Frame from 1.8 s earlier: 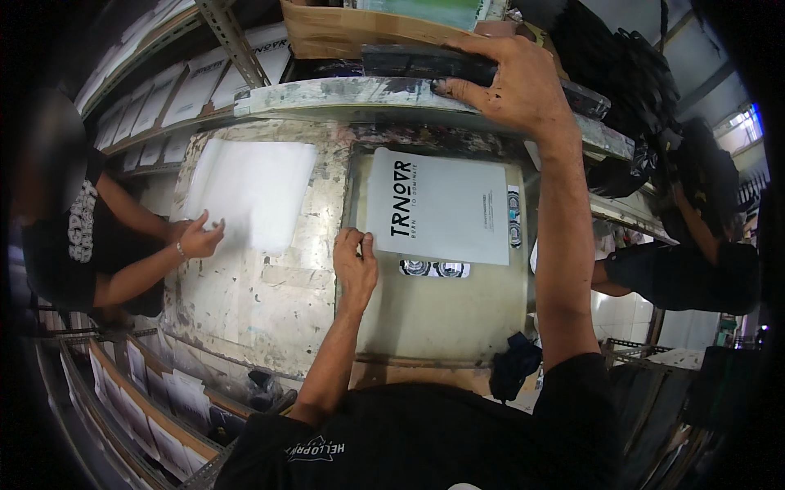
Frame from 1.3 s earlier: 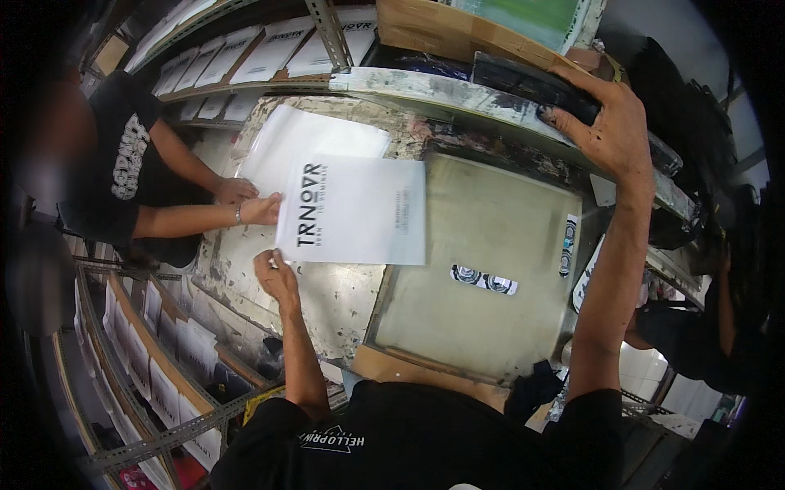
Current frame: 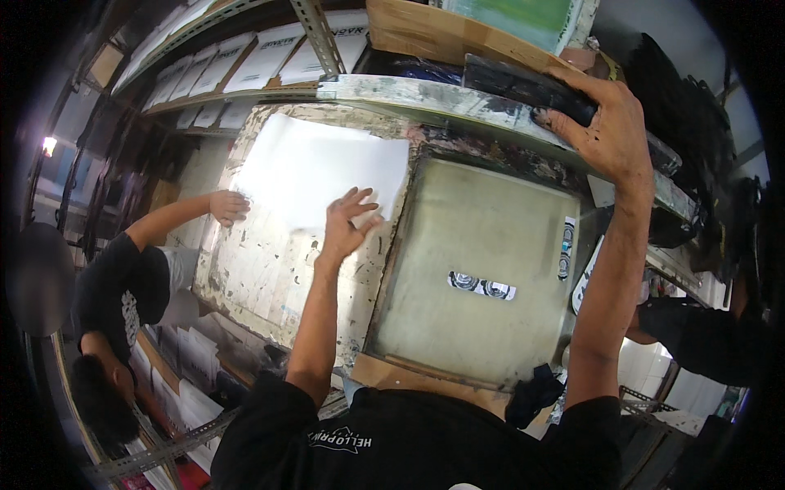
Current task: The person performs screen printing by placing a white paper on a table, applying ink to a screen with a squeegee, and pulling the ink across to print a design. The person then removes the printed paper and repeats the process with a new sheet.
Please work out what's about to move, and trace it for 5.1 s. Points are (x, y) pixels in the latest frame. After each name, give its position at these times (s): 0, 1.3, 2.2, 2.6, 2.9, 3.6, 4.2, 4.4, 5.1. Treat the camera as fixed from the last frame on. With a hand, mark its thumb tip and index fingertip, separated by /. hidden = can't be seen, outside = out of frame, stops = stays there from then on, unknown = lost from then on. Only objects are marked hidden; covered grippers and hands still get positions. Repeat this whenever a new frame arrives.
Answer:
ink-stained screen printing frame: (509, 120) (521, 129) (476, 220) (473, 220) (476, 218) (480, 213) (522, 145) (520, 136) (492, 130)
black squeegee: (567, 100) (567, 105) (492, 279) (507, 189) (508, 153) (509, 275) (564, 115) stops
white paper sheet: (321, 174) (492, 227) hidden hidden hidden hidden (496, 228) (496, 228) (329, 218)
left hand: (378, 218)/(377, 207) (514, 279)/(525, 257) (390, 290)/(356, 261) (392, 297)/(357, 265) (392, 296)/(357, 265) (375, 274)/(341, 244) (426, 257)/(416, 255) (428, 252)/(424, 254) (265, 264)/(261, 265)
right hand: (542, 118)/(555, 75) (531, 123)/(549, 81) (482, 288)/(477, 252) (497, 200)/(493, 165) (499, 156)/(493, 128) (494, 280)/(486, 248) (535, 132)/(546, 86) (536, 125)/(547, 80) (545, 125)/(550, 81)

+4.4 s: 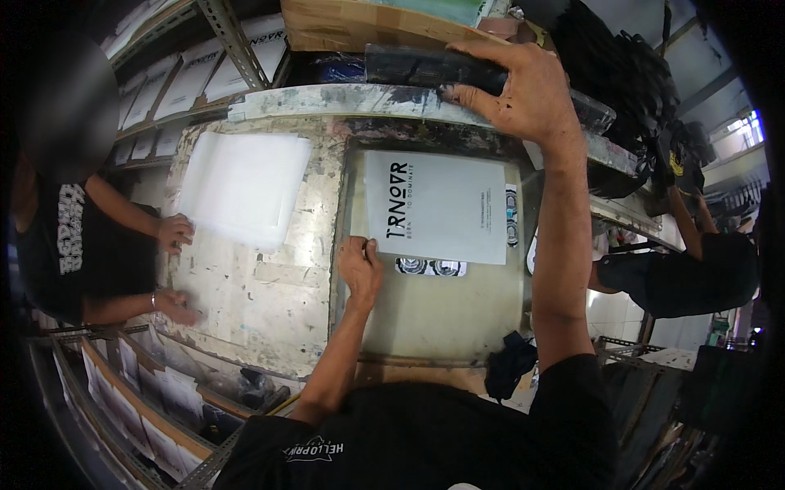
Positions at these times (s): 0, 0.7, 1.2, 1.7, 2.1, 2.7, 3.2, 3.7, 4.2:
ink-stained screen printing frame: (439, 110) (410, 109) (406, 104) (405, 102) (407, 100) (433, 107) (435, 106) (428, 135) (414, 205)
black squeegee: (485, 76) (479, 77) (478, 73) (479, 72) (478, 74) (481, 72) (484, 74) (479, 99) (445, 254)
white paper sheet: (435, 207) (270, 226) (245, 249) (245, 249) (245, 249) (245, 249) (245, 249) hidden hidden
white paper sheet: (245, 189) (245, 189) (245, 189) (245, 189) (240, 183) (398, 188) (433, 206) stops
left hand: (373, 243)/(368, 246) (217, 285)/(213, 286) (264, 204)/(255, 196) (297, 208)/(289, 197) (267, 210)/(265, 208) (426, 227)/(431, 206) (463, 251)/(469, 229) (410, 219)/(372, 178) (338, 286)/(301, 260)
right hand: (453, 96)/(461, 50) (463, 94)/(464, 50) (462, 94)/(465, 50) (465, 95)/(468, 50) (458, 91)/(464, 47) (457, 92)/(465, 50) (454, 95)/(462, 51) (460, 123)/(458, 79) (432, 256)/(424, 227)

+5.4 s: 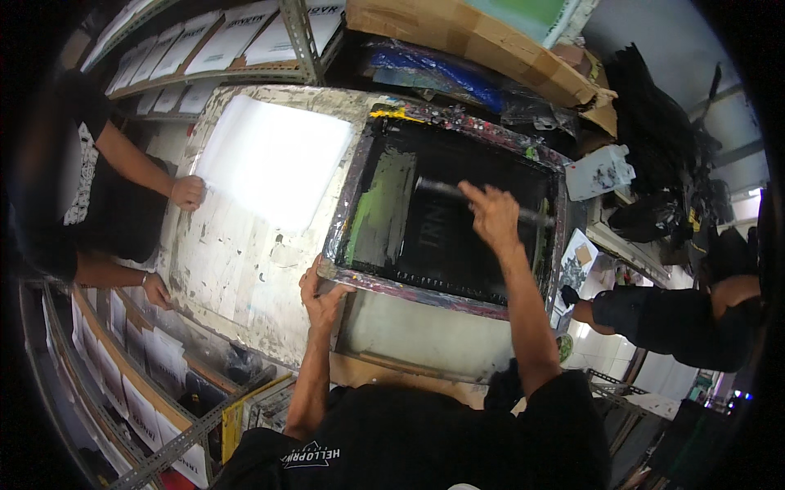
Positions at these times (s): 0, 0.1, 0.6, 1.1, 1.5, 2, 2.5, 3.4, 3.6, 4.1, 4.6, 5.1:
ink-stained screen printing frame: (448, 208) (449, 209) (481, 183) (506, 138) (506, 135) (501, 137) (492, 131) (503, 138) (508, 143) (505, 147) (468, 189) (452, 211)
black squeegee: (483, 203) (481, 236) (546, 193) (568, 123) (568, 120) (566, 122) (563, 127) (566, 125) (563, 125) (562, 125) (530, 205) (468, 268)
white paper sheet: (477, 225) (477, 225) (477, 225) (468, 219) (470, 218) (398, 211) (214, 269) hidden hidden hidden hidden hidden
white paper sheet: (273, 162) (273, 162) (273, 162) (273, 162) (273, 162) (273, 162) (273, 162) (409, 201) (458, 206) (467, 218) (471, 258) (471, 258)
left hand: (353, 286)/(323, 257) (349, 283)/(321, 253) (356, 212)/(321, 189) (395, 248)/(388, 243) (395, 241)/(388, 239) (307, 238)/(307, 239) (263, 222)/(252, 213) (434, 245)/(442, 224) (475, 254)/(486, 235) (485, 273)/(495, 255) (387, 241)/(348, 197) (363, 287)/(323, 256)
right hand: (475, 205)/(463, 183) (473, 241)/(459, 218) (511, 223)/(531, 161) (531, 138)/(547, 92) (531, 136)/(548, 89) (542, 137)/(553, 91) (545, 144)/(558, 96) (544, 140)/(554, 95) (528, 138)/(548, 95) (528, 139)/(546, 93) (513, 223)/(520, 180) (454, 280)/(452, 242)

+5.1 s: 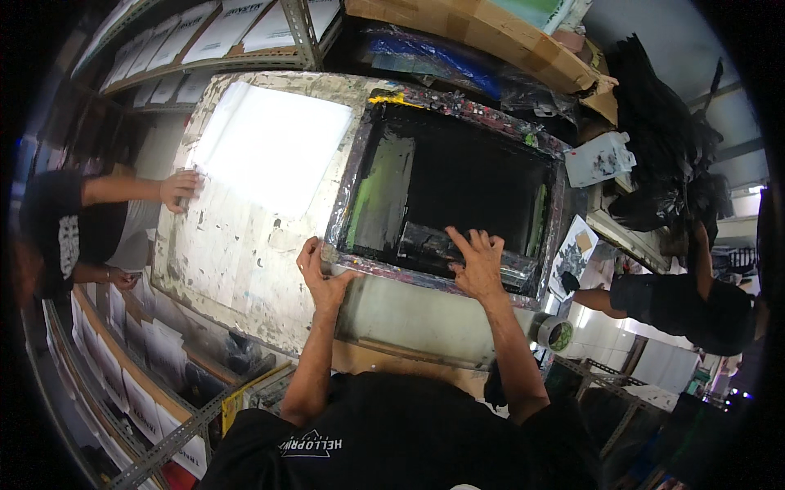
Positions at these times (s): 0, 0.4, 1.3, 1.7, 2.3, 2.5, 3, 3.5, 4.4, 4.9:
ink-stained screen printing frame: (451, 196) (446, 196) (459, 195) (510, 136) (514, 97) (498, 97) (491, 101) (490, 91) (518, 103) (515, 105)
black squeegee: (467, 254) (485, 152) (490, 264) (567, 125) (577, 83) (570, 78) (568, 86) (568, 81) (573, 86) (572, 86)
white paper sheet: (472, 240) (472, 240) (472, 240) (472, 240) (469, 205) (396, 197) (224, 235) (224, 235) hidden hidden
white paper sheet: (272, 147) (272, 147) (272, 147) (272, 147) (272, 147) (272, 147) (272, 147) (271, 141) (467, 200) (466, 203)
left hand: (361, 272)/(321, 241) (363, 277)/(323, 246) (351, 252)/(306, 221) (380, 210)/(363, 202) (380, 223)/(376, 225) (308, 226)/(306, 229) (233, 227)/(219, 222) (296, 177)/(293, 174) (493, 247)/(506, 228) (490, 255)/(504, 236)
right hand: (454, 266)/(451, 227) (474, 161)/(471, 125) (472, 269)/(469, 234) (528, 141)/(544, 90) (549, 91)/(559, 53) (553, 92)/(566, 55) (554, 99)/(567, 59) (549, 93)/(565, 59) (542, 94)/(559, 56) (539, 97)/(556, 61)

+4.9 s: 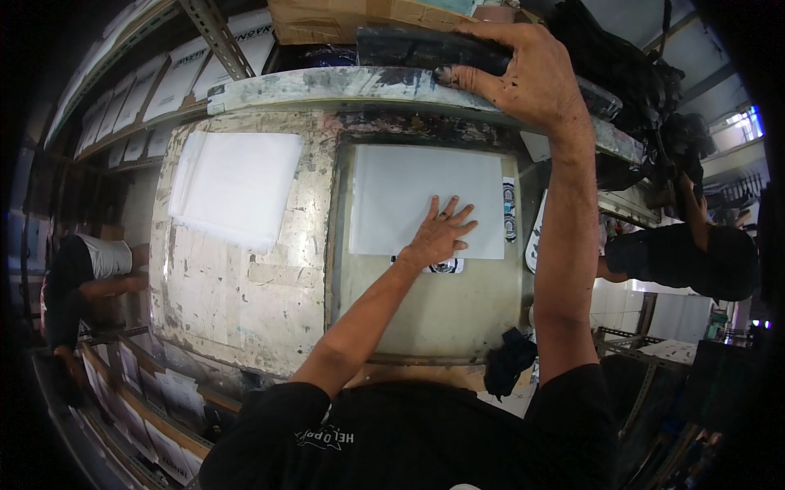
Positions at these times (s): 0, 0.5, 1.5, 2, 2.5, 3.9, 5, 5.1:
ink-stained screen printing frame: (429, 96) (426, 104) (404, 198) (406, 195) (405, 195) (418, 90) stops
black squeegee: (485, 59) (481, 69) (437, 183) (434, 123) (447, 248) (479, 55) (473, 49) (475, 48)
white paper sheet: (427, 202) (425, 206) hidden hidden hidden (286, 253) (96, 265) (96, 265)
white paper sheet: (235, 189) (235, 189) (235, 189) (235, 189) (235, 189) (235, 189) (316, 204) (348, 196)
left hand: (465, 247)/(475, 225) (463, 239)/(464, 205) (340, 292)/(299, 268) (341, 294)/(299, 267) (328, 277)/(288, 252) (238, 288)/(235, 290) (356, 231)/(357, 210) (387, 229)/(391, 207)
right hand: (450, 81)/(464, 38) (454, 92)/(464, 49) (429, 198)/(415, 162) (428, 133)/(413, 110) (434, 256)/(417, 227) (440, 72)/(454, 29) (449, 65)/(457, 22) (446, 65)/(454, 22)

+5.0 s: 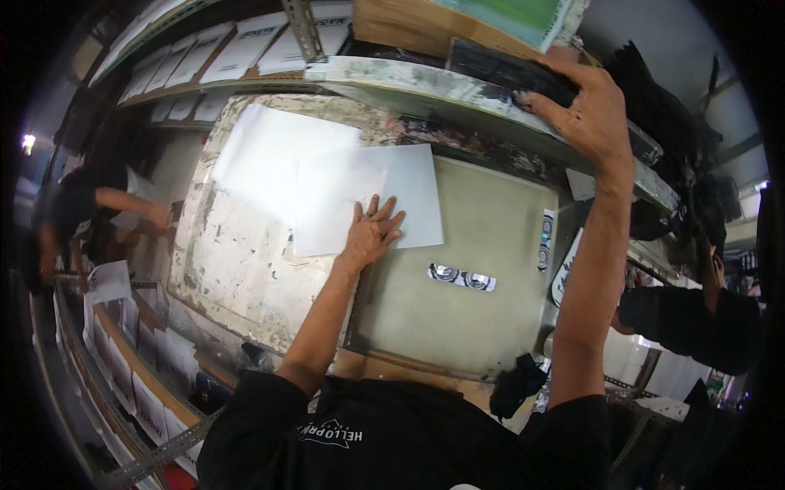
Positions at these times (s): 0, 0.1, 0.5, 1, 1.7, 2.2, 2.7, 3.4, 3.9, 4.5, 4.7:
ink-stained screen printing frame: (497, 110) (494, 113) (502, 105) (502, 109) (456, 213) (454, 210) (452, 208) (461, 204) (498, 127) (494, 110) (478, 106)
black squeegee: (552, 88) (554, 88) (556, 78) (557, 79) (492, 249) (479, 233) (490, 145) (499, 266) (560, 115) (562, 99) (555, 95)
white paper sheet: (367, 200) (399, 198) (469, 207) (472, 218) hidden hidden hidden hidden (476, 219) (410, 203) (334, 206)
left hand: (399, 233)/(404, 214) (429, 238)/(436, 218) (498, 255)/(506, 236) (503, 272)/(510, 252) (360, 266)/(332, 230) (368, 286)/(338, 257) (369, 288)/(337, 256) (352, 252)/(320, 223) (404, 245)/(391, 244) (325, 235)/(322, 237) (261, 252)/(258, 253)
right hand: (530, 98)/(542, 61) (527, 98)/(539, 60) (524, 90)/(536, 53) (523, 87)/(534, 50) (478, 254)/(476, 224) (468, 244)/(464, 206) (480, 152)/(475, 123) (478, 280)/(477, 242) (525, 127)/(538, 83) (530, 106)/(543, 69) (532, 109)/(542, 70)

